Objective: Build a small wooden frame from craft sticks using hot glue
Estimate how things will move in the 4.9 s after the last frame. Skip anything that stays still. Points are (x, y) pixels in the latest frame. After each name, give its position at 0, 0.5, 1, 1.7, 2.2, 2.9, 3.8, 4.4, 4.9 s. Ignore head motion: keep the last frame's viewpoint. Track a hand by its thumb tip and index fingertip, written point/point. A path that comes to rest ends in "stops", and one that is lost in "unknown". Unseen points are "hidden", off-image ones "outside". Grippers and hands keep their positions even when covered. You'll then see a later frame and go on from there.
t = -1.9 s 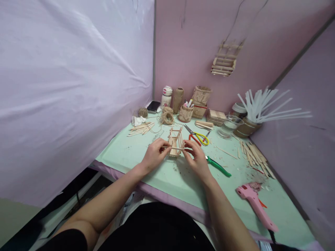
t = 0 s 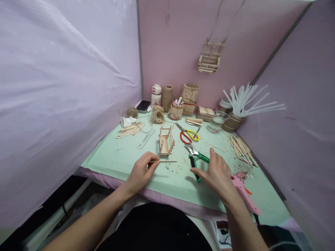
wooden craft stick: (167, 162) (182, 158) (196, 160) (202, 168) hidden hidden hidden (146, 133) (160, 127)
green-handled cutters: (196, 159) (213, 169) (209, 196) (207, 199) (207, 200) (201, 152) stops
left hand: (159, 161)/(159, 164) (178, 161)/(175, 163) (195, 163)/(191, 165) (199, 170)/(194, 171) (195, 175)/(193, 177) (142, 130)/(145, 130) (159, 123)/(159, 123) (144, 135)/(142, 136) (157, 128)/(156, 130)
right hand: (190, 166)/(207, 148) (211, 180)/(213, 166) (210, 216)/(200, 191) (207, 219)/(202, 207) (205, 216)/(203, 211) (199, 158)/(206, 150) (209, 162)/(215, 151) (226, 187)/(239, 185) (237, 195)/(247, 191)

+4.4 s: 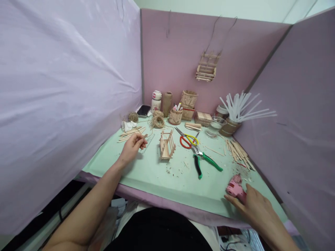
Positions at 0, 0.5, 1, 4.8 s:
wooden craft stick: (148, 137) (162, 131) (159, 131) (162, 130)
left hand: (146, 139)/(144, 140) (158, 132)/(158, 134) (157, 134)/(156, 135) (163, 130)/(162, 134)
right hand: (226, 191)/(238, 188) (236, 198)/(246, 194) (239, 194)/(245, 198) unknown

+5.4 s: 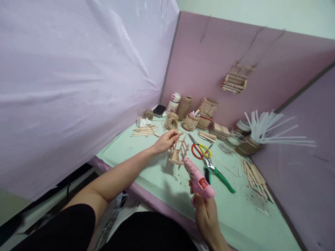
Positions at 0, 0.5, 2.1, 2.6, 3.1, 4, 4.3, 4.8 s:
wooden craft stick: (180, 134) (180, 135) (178, 133) (184, 141) (182, 153) (182, 161) stops
pink hot glue gun: (198, 180) (192, 173) hidden (247, 209) (249, 216) stops
left hand: (181, 135)/(178, 138) (181, 135)/(178, 139) (181, 134)/(177, 137) (182, 142)/(180, 145) (179, 155)/(183, 157) (175, 160)/(171, 153) stops
right hand: (195, 188)/(188, 178) (189, 181)/(184, 170) unknown

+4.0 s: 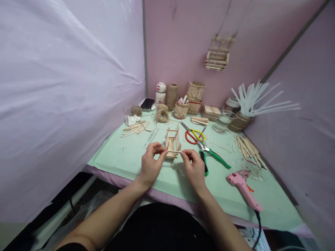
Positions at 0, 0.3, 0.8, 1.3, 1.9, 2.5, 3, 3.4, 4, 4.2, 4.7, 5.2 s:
wooden craft stick frame: (173, 143) (173, 143) (173, 143) (173, 143) (173, 143) (172, 142) (172, 142) (175, 147) (178, 149) (177, 149) (178, 150) (176, 139)
wooden craft stick: (174, 151) (174, 151) (173, 150) (173, 150) (173, 149) (173, 148) (174, 140) (177, 137) (179, 139) (179, 139) (180, 140) (179, 143)
left hand: (167, 151)/(161, 146) (166, 150)/(160, 145) (166, 149)/(160, 145) (168, 150)/(165, 143) (167, 149)/(164, 141) (168, 148)/(164, 140) (170, 139)/(165, 133) (173, 136)/(170, 133) (176, 137)/(173, 134) (176, 137)/(173, 135) (177, 140)/(175, 135) (175, 144)/(173, 137)
right hand: (183, 152)/(181, 155) (182, 152)/(181, 154) (182, 151)/(181, 153) (182, 151)/(180, 152) (181, 150)/(180, 152) (181, 149)/(178, 146) (183, 140)/(180, 141) (183, 135)/(183, 141) (185, 137)/(184, 142) (185, 137)/(184, 142) (186, 139)/(185, 142) (185, 143)/(183, 141)

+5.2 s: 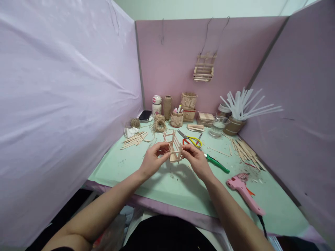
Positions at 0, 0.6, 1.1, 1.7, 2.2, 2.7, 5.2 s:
left hand: (171, 153)/(170, 146) (157, 150)/(154, 139) (159, 149)/(159, 139) (166, 157)/(164, 138) (167, 151)/(163, 134) (165, 145)/(167, 136) (163, 146)/(166, 137)
right hand: (182, 151)/(180, 149) (183, 158)/(188, 150) (176, 155)/(185, 138) (181, 158)/(188, 138) (181, 153)/(187, 139) (185, 149)/(183, 141) unknown

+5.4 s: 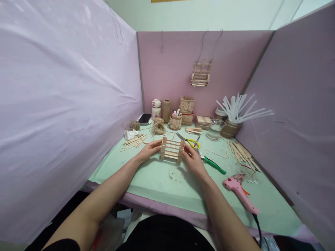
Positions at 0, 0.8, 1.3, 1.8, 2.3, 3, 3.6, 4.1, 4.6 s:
wooden craft stick frame: (172, 150) (172, 150) (172, 150) (171, 149) (172, 150) (172, 149) (170, 146) (168, 132) (176, 126)
left hand: (162, 147)/(165, 139) (162, 147)/(165, 139) (162, 147)/(165, 138) (162, 147)/(164, 137) (162, 150)/(163, 137) (165, 156)/(166, 140) (166, 151)/(163, 138) (165, 138)/(160, 130) (174, 133)/(167, 124)
right hand: (182, 151)/(182, 142) (182, 151)/(182, 142) (181, 151)/(181, 142) (181, 151)/(182, 141) (179, 155)/(182, 143) (179, 158)/(181, 143) (177, 157)/(184, 142) (181, 153)/(187, 143) (188, 149)/(187, 146)

